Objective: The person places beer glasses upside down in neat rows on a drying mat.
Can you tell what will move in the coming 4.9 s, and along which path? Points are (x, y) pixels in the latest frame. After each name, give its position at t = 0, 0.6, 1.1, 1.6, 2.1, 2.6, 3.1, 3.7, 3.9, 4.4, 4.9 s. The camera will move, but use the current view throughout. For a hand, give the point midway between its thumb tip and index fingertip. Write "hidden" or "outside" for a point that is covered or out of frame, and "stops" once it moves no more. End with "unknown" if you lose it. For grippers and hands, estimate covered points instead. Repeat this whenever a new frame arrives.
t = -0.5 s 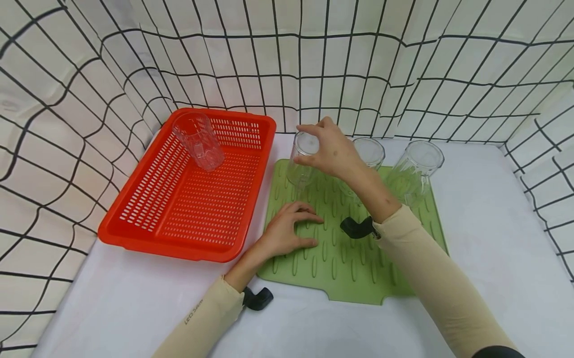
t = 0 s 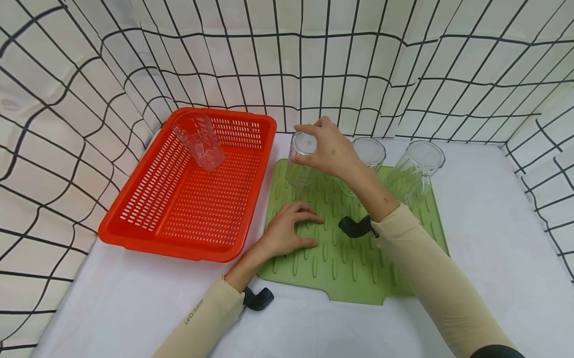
left hand: (309, 232) (309, 232) (309, 232) (309, 232) (309, 232) (309, 231) (309, 222) (306, 196) (299, 185) (278, 161) (262, 145)
right hand: (282, 144) (277, 145) (276, 145) (279, 144) (281, 142) (287, 137) (301, 134) (329, 138) (338, 145) (352, 160) (363, 177)

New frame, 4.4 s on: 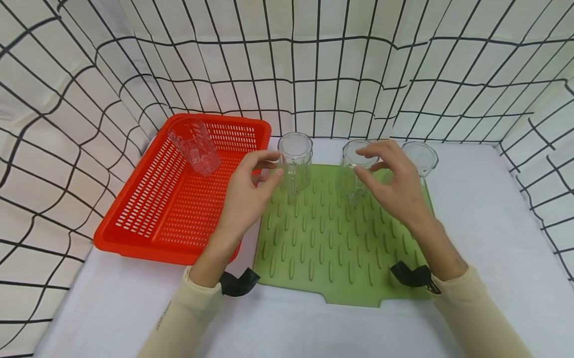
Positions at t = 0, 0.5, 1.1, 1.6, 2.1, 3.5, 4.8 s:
clear glass beer mug: (195, 147) (195, 147) (195, 147) (195, 147) (195, 147) (198, 147) (206, 126)
left hand: (271, 164) (255, 149) (227, 133) (205, 128) (185, 127) (188, 129) (176, 112)
right hand: (345, 162) (356, 179) (372, 199) (380, 215) (389, 225) (399, 233) (402, 225)

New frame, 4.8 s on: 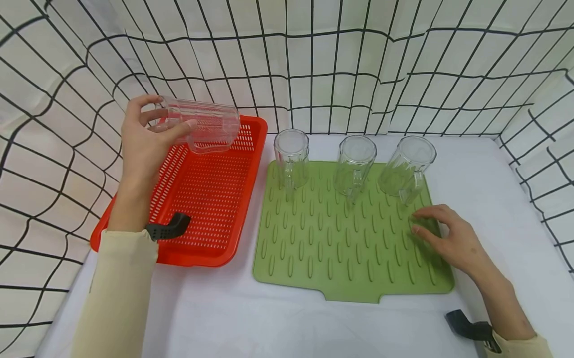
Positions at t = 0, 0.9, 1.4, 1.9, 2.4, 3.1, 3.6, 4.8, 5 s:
clear glass beer mug: (199, 125) (223, 119) (248, 125) (271, 130) (299, 138) (317, 143) (336, 144) (394, 175) (396, 184)
left hand: (169, 111) (187, 112) (211, 117) (238, 122) (261, 129) (277, 134) (284, 133) (271, 122) (267, 122)
right hand: (401, 221) (399, 185) (378, 167) (355, 153) (336, 140) (336, 141) (354, 137) (403, 161) (400, 170)

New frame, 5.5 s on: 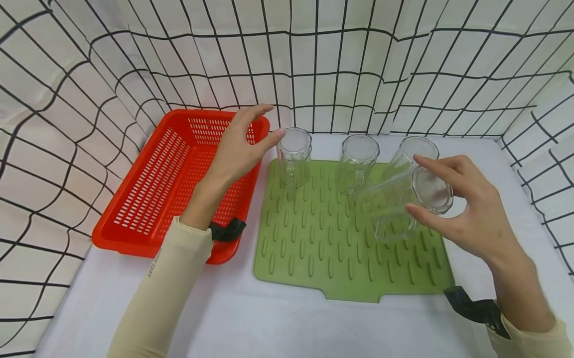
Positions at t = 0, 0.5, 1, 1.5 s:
clear glass beer mug: (403, 199) (401, 212) (393, 219) hidden
right hand: (402, 186) (389, 201) (375, 209) unknown

